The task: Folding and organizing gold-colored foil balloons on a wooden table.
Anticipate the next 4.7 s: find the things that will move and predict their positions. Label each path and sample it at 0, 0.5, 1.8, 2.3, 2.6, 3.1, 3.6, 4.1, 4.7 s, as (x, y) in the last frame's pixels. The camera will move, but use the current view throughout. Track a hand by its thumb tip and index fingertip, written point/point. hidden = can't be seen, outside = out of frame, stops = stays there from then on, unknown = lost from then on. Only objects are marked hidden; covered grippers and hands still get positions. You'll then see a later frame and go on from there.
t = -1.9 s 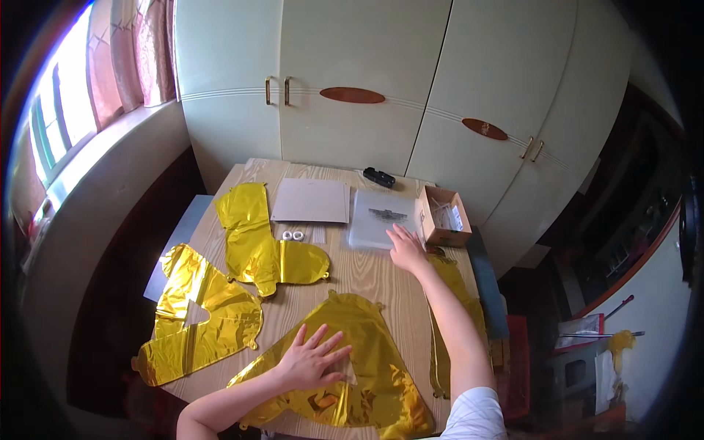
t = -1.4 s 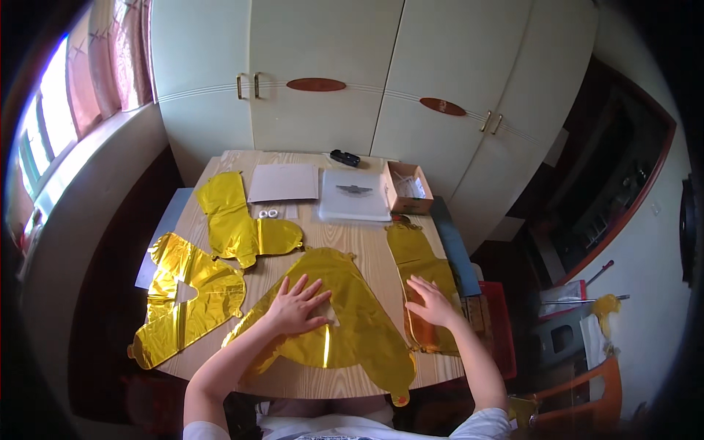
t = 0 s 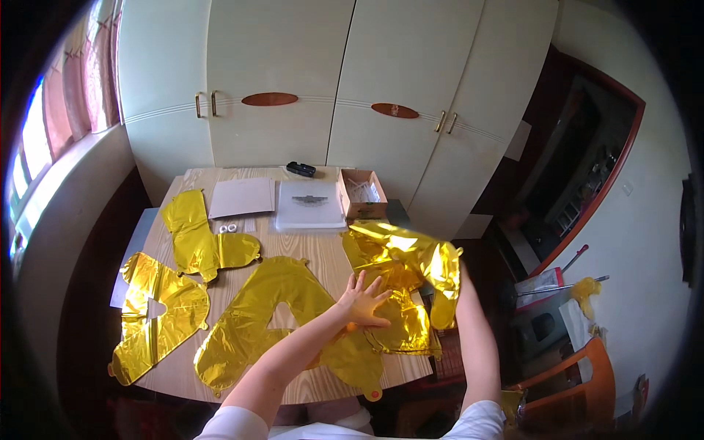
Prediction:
long gold foil balloon: (412, 258) (403, 258) (302, 315) (304, 321) stops
left hand: (388, 325)/(390, 289) (370, 292)/(366, 276) (288, 310)/(286, 306) (266, 299)/(263, 296) (272, 308)/(268, 285) (281, 314)/(277, 287) unknown
right hand: (450, 245)/(434, 247) (402, 255)/(403, 256) (283, 380)/(291, 357) (284, 385)/(289, 360) (310, 354)/(314, 329) (320, 332)/(327, 301) (326, 327)/(335, 297) (330, 322)/(335, 298) (280, 292)/(279, 271)

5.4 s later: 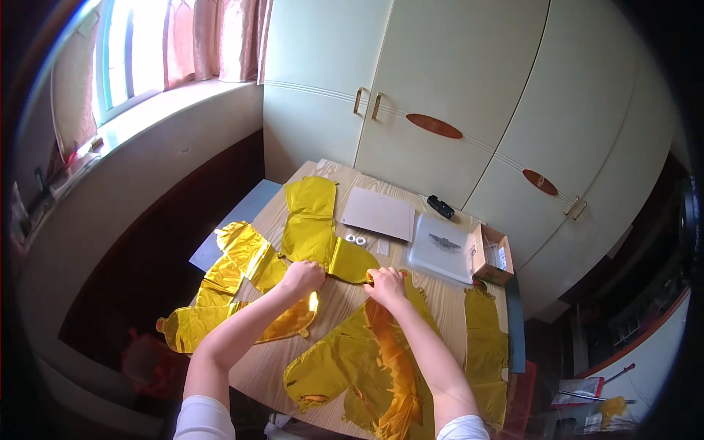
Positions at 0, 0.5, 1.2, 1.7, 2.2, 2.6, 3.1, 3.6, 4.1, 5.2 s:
gold foil letter L balloon: (312, 236) (311, 231) (317, 235) (318, 234) (305, 228) (308, 225) (305, 224) (306, 220) (310, 217) (308, 201)
stack of gold foil L balloons: hidden (318, 242) (320, 245) (322, 246) (312, 242) (314, 241) (312, 243) (322, 242) (330, 253) (316, 235)
left hand: (318, 280)/(315, 274) (303, 269)/(300, 269) (328, 280)/(329, 271) (310, 270)/(306, 272) (284, 251)/(281, 254) (289, 251)/(293, 245) (288, 259)/(295, 243) (330, 252)/(327, 252) (324, 233)/(317, 235) (302, 167)/(305, 163)
right hand: (367, 285)/(371, 274) (357, 277)/(355, 269) (370, 267)/(377, 256) (367, 268)/(372, 258) (343, 271)/(350, 257) (340, 276)/(340, 260) (345, 260)/(345, 259) (351, 253)/(355, 247) (352, 253)/(351, 246) (310, 275)/(314, 257)

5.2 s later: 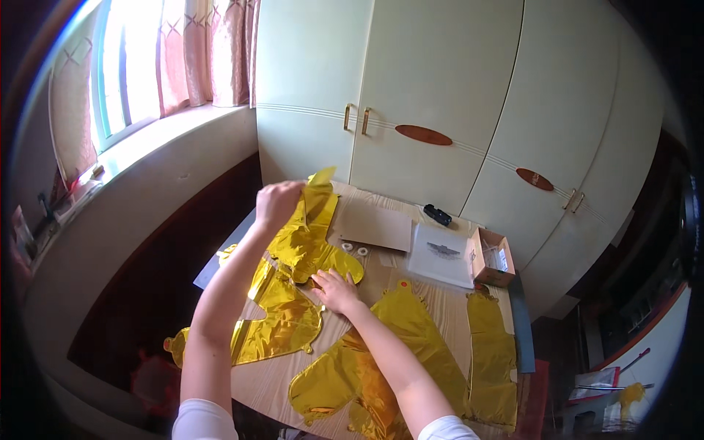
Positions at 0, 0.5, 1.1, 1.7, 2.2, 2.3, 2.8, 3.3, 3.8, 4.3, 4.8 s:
long gold foil balloon: (407, 346) (407, 346) (407, 346) (407, 346) (407, 346) (407, 346) (407, 346) (407, 346) (434, 360) (437, 359) (430, 361)
gold foil letter L balloon: (306, 220) (310, 301) (370, 378) (421, 392) (411, 385) (411, 382) (405, 382) (406, 387) stops
left hand: (297, 188)/(299, 184) (348, 337)/(345, 337) (379, 431)/(394, 418) (383, 408)/(388, 376) (392, 389)/(400, 359) (391, 388)/(397, 359) (390, 389)/(387, 363) (389, 391)/(401, 359) (389, 383)/(404, 359) unknown
right hand: (314, 291)/(316, 275) (394, 295)/(361, 296) (424, 381)/(426, 363) (454, 423)/(462, 410) (448, 423)/(455, 409) (448, 424)/(458, 409) (452, 429)/(471, 410) (452, 397)/(461, 382) (433, 357)/(443, 346) (432, 372)/(436, 369) (432, 371)/(430, 356)

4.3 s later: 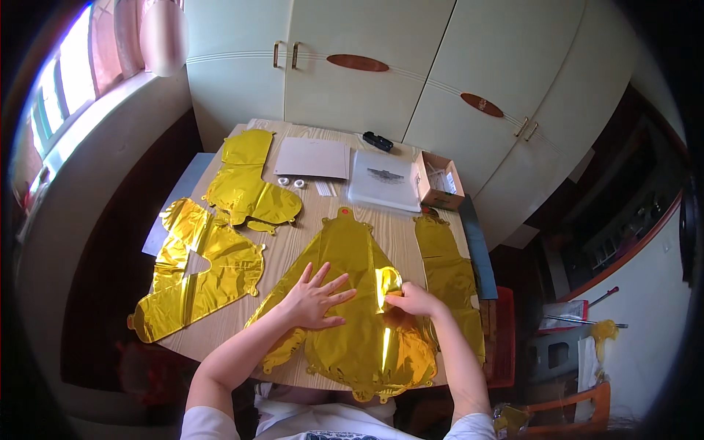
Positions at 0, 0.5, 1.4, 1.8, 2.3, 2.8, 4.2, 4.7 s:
long gold foil balloon: (387, 286) (377, 289) (361, 294) stops
gold foil letter L balloon: (352, 313) (352, 313) (352, 313) (352, 313) (352, 313) (352, 313) (355, 327) (350, 325)
right hand: (385, 301)/(390, 299) (385, 300)/(380, 284) (368, 314)/(366, 271) unknown

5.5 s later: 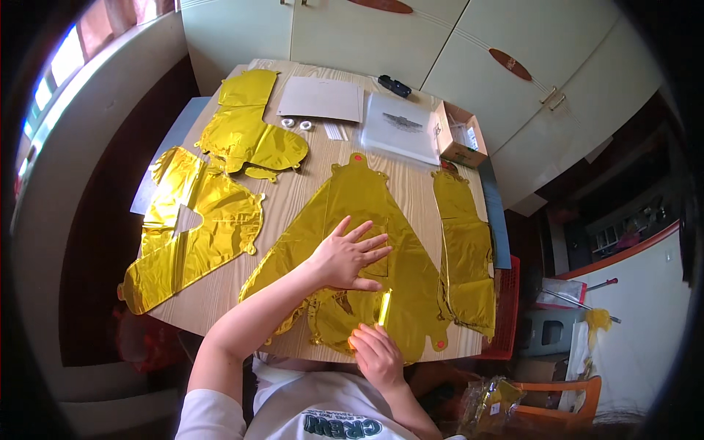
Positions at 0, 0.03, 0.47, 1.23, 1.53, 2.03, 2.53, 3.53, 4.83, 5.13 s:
right hand: (357, 347)/(353, 339) (357, 347)/(353, 339) (350, 347)/(347, 336) (346, 352)/(339, 339) (374, 336)/(374, 321) (375, 340)/(384, 314) (373, 346)/(384, 309) (374, 357)/(382, 291) (379, 344)/(403, 300) (402, 335)/(418, 327)

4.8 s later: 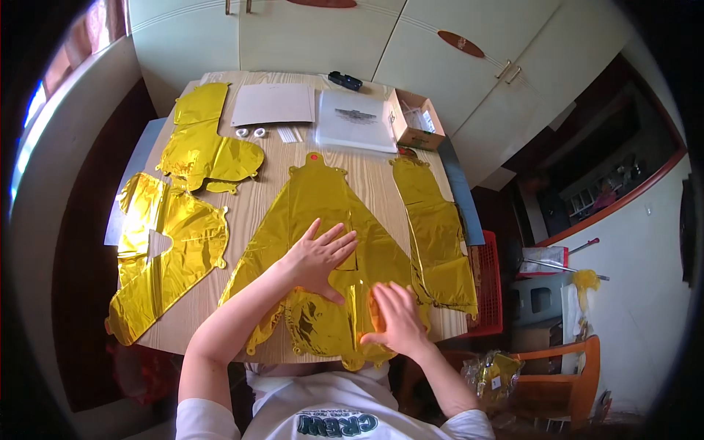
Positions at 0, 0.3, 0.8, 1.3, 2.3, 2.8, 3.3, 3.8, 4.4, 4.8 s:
gold foil letter A balloon: (259, 262) (259, 262) (259, 262) (259, 262) (259, 262) (259, 262) (259, 262) (259, 262) (259, 262) (330, 257)
right hand: (362, 338)/(379, 291) (383, 325)/(398, 315) (347, 343)/(361, 344) (325, 348)/(332, 341) (359, 331)/(361, 315) (357, 337)/(359, 294) (363, 356)/(360, 283) (362, 310)/(366, 271) (357, 302)/(359, 272) (374, 282)/(384, 259)

